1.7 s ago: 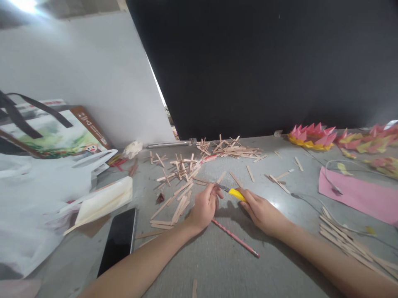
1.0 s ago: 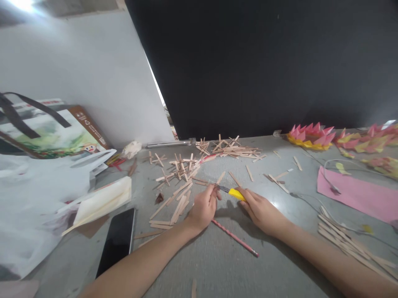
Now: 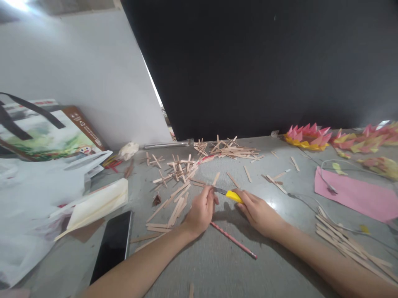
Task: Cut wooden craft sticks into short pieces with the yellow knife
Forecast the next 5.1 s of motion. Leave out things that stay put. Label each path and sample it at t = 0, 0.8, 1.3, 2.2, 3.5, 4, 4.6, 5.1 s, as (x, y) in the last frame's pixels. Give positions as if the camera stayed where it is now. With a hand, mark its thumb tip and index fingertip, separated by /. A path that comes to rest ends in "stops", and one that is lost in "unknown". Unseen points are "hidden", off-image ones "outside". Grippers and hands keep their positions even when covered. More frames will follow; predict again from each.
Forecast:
yellow utility knife: (233, 195) (233, 195) (233, 195) (233, 196) (232, 197) (240, 188) (236, 194) (232, 198)
wooden craft stick: (214, 183) (220, 184) (219, 184) (219, 183) (220, 184) (220, 185) (220, 190) (220, 190)

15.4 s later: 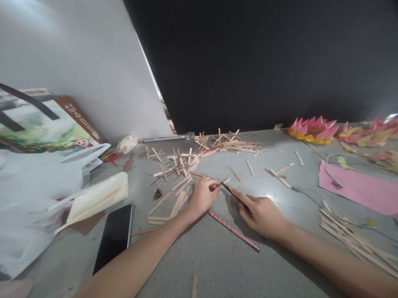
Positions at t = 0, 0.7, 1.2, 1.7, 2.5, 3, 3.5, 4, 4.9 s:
yellow utility knife: (235, 196) (235, 195) (235, 196) (241, 190) (244, 186) (244, 189) stops
wooden craft stick: (222, 184) (223, 185) (222, 184) (225, 178) (228, 175) (226, 176) stops
left hand: (220, 187)/(221, 188) (220, 187)/(221, 188) (220, 185)/(221, 186) (224, 181)/(225, 180) (226, 180)/(227, 179) (224, 179)/(225, 179) stops
right hand: (241, 206)/(231, 190) (241, 206)/(231, 189) (241, 204)/(230, 188) (246, 198)/(233, 181) (247, 194)/(240, 181) (247, 194)/(238, 179) stops

